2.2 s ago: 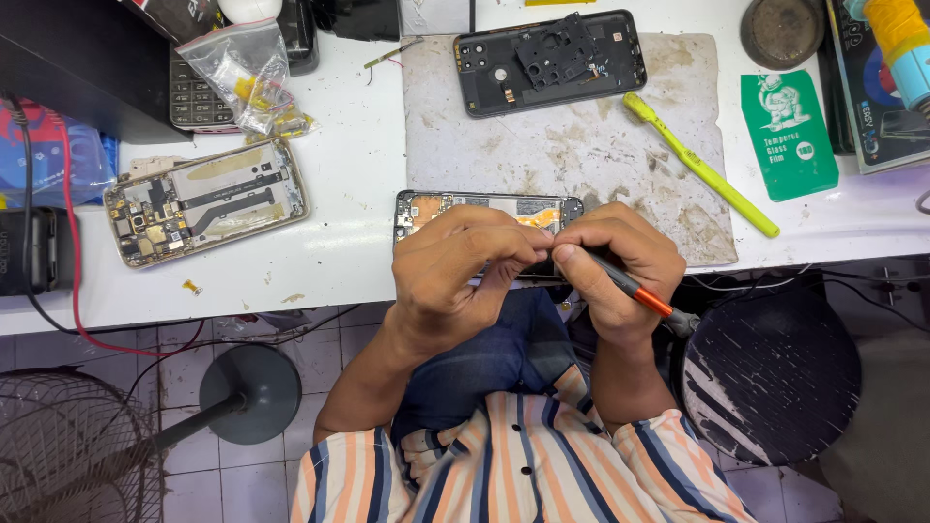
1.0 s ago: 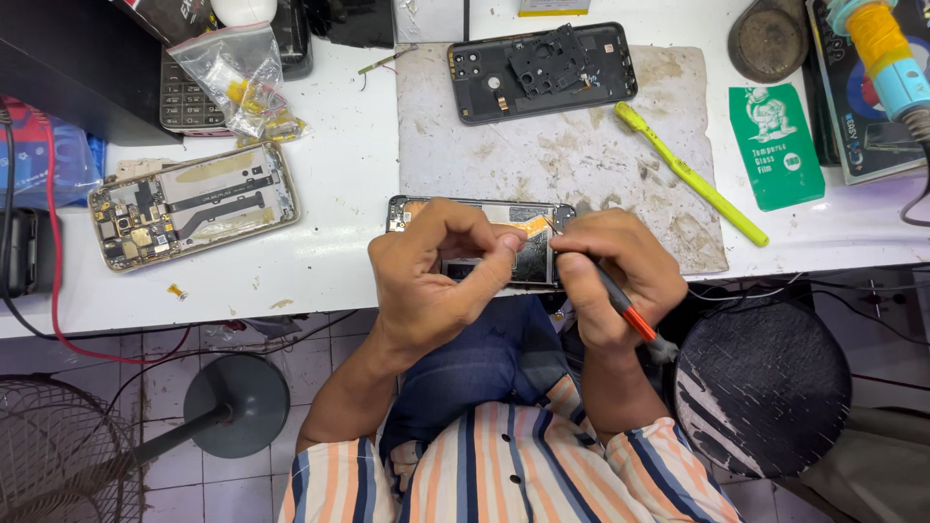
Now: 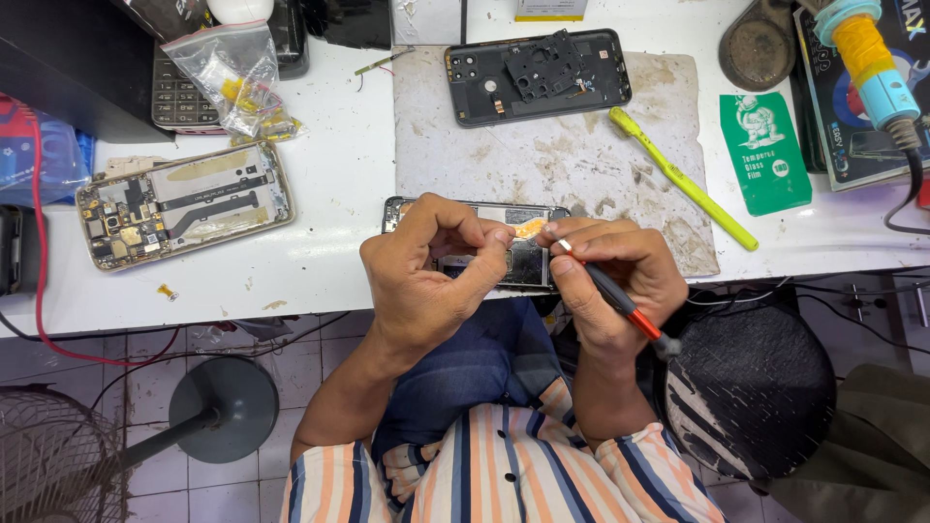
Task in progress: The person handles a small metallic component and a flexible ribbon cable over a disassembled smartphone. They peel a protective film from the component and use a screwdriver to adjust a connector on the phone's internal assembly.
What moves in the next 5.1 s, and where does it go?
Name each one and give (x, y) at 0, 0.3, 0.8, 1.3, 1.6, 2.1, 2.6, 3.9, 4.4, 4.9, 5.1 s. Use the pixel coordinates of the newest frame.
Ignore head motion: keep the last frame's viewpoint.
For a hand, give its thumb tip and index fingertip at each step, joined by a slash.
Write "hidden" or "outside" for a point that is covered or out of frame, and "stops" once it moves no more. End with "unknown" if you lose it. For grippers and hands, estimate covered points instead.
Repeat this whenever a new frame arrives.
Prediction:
black and orange screwdriver: (612, 293) (623, 222) (614, 182) stops
small flat metal blade: hidden hidden hidden hidden (570, 208) (536, 209) (544, 204) (539, 201) stops
left hand: (504, 234)/(481, 238) (503, 232)/(485, 233) (503, 228)/(510, 204) (497, 223)/(500, 189) (491, 219)/(488, 180) (496, 226)/(494, 192) (502, 225)/(499, 185) stops
right hand: (563, 257)/(587, 253) (629, 206)/(609, 170) (914, 146)/outside unknown

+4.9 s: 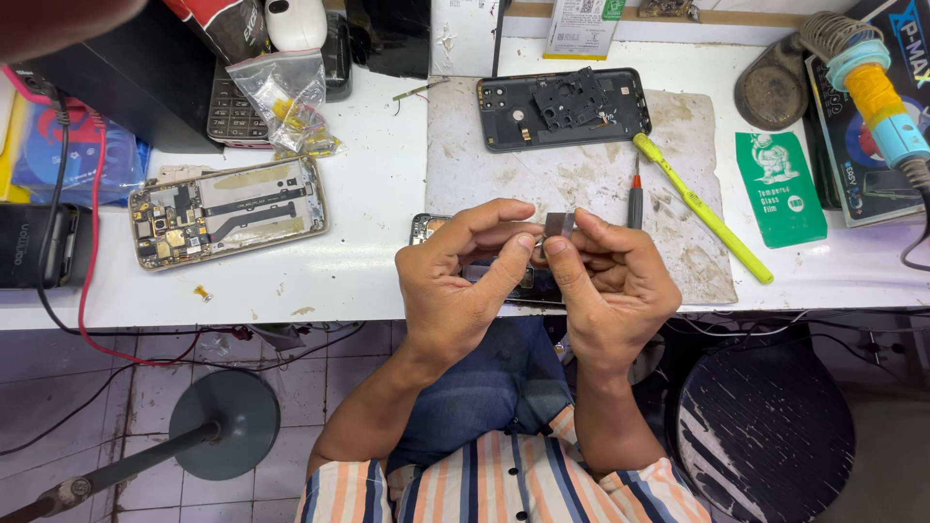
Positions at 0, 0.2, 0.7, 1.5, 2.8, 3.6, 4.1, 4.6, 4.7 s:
left hand: (525, 242)/(525, 208) (526, 240)/(526, 208) (527, 240)/(526, 208) (530, 241)/(527, 217) (524, 236)/(506, 226) (524, 237)/(509, 229) stops
right hand: (560, 241)/(581, 218) (561, 241)/(582, 218) (561, 241)/(582, 221) (561, 239)/(581, 222) (562, 251)/(578, 238) (561, 252)/(574, 239) stops

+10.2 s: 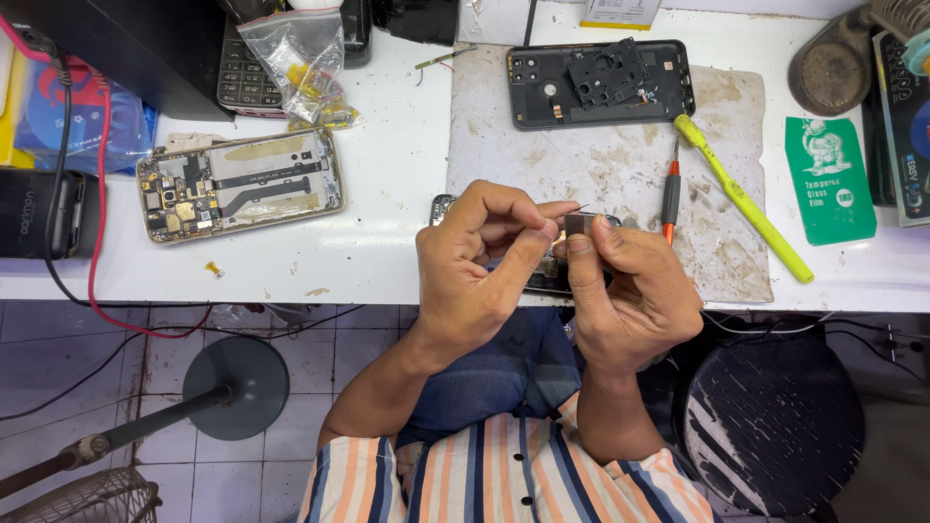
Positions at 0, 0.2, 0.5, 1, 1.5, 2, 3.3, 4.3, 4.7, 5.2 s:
opened phone with orange ribbon cable: (532, 256) (532, 256) (532, 256) (532, 256) (532, 256) (532, 256) (574, 286) (523, 237) (538, 232) (538, 237)
small flat metal blade: (577, 224) (573, 223) (576, 223) (570, 224) (554, 257) hidden (763, 223) hidden hidden hidden
left hand: (545, 226)/(539, 217) (544, 227)/(537, 217) (545, 225)/(538, 216) (546, 229)/(531, 213) (538, 219)/(509, 207) (554, 232)/(535, 233) (552, 355)/(507, 267) (490, 299)/(474, 197) (510, 277)/(490, 190) (526, 276)/(500, 197)
right hand: (581, 232)/(594, 232) (576, 235)/(591, 231) (579, 234)/(594, 230) (571, 235)/(585, 227) (576, 255)/(581, 245) (637, 219)/(636, 230) (780, 243)/(766, 242) (605, 207)/(613, 202) (644, 201)/(647, 204) (647, 203)/(650, 208)

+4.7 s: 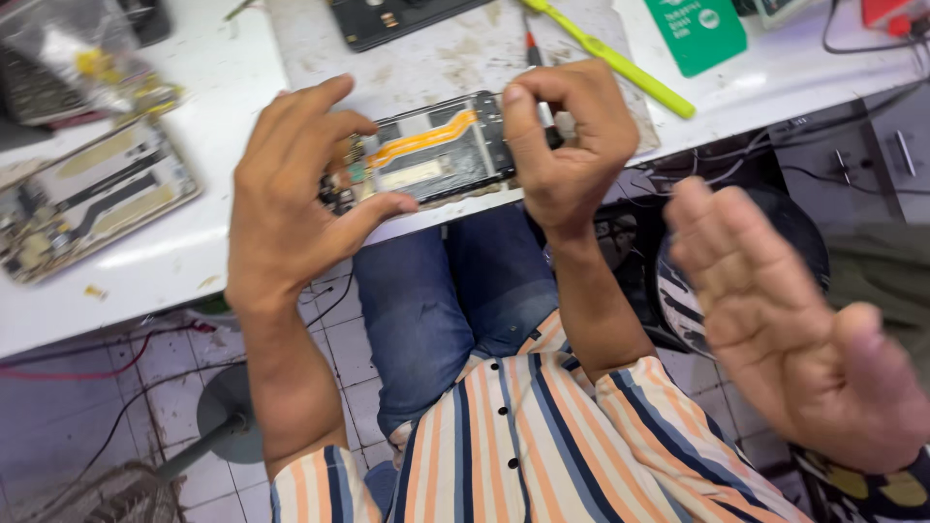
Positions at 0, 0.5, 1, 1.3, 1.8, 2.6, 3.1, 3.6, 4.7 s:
left hand: (418, 211)/(362, 129) (428, 204)/(366, 130) (497, 250)/(493, 253) (488, 236)/(484, 237) (480, 263)/(481, 255) (486, 246)/(484, 215) (415, 170)/(398, 128) (424, 178)/(404, 154) (399, 197)/(407, 165)
right hand: (516, 88)/(519, 90) (524, 91)/(528, 96) (518, 123)/(525, 120) (491, 151)/(494, 143) (503, 108)/(507, 108) (503, 86)/(510, 87) (485, 121)/(489, 115) (463, 163)/(466, 155) (452, 179)/(461, 162)

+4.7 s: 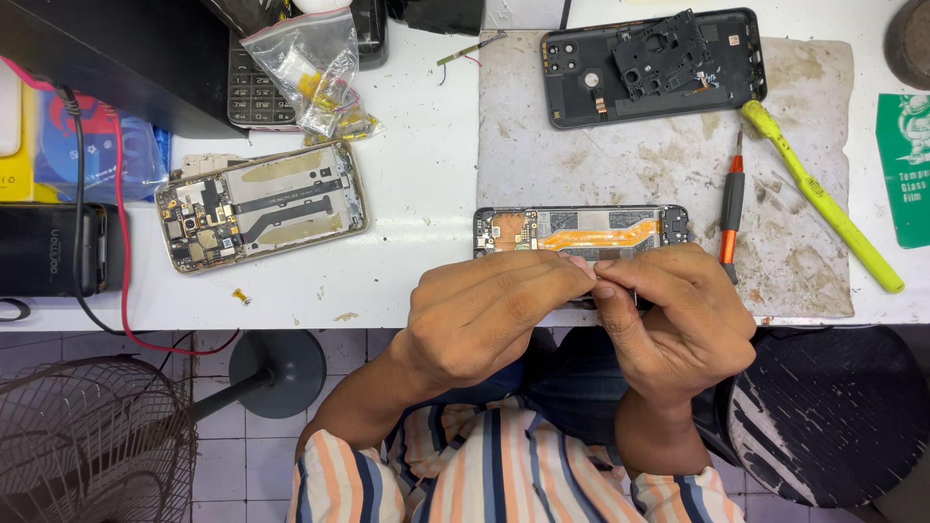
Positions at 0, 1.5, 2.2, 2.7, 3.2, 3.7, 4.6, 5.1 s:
small flat metal blade: (596, 269) (792, 346) (585, 272) (565, 294) (566, 284) (571, 280) stops
left hand: (547, 281)/(579, 265) (569, 282)/(569, 268) (541, 273)/(510, 279) (537, 282)/(495, 282) (537, 273)/(493, 272) stops
right hand: (596, 267)/(615, 257) (807, 349)/(818, 340) (587, 274)/(624, 264) (567, 286)/(592, 292) (570, 283)/(594, 287) (573, 278)/(599, 280) stops

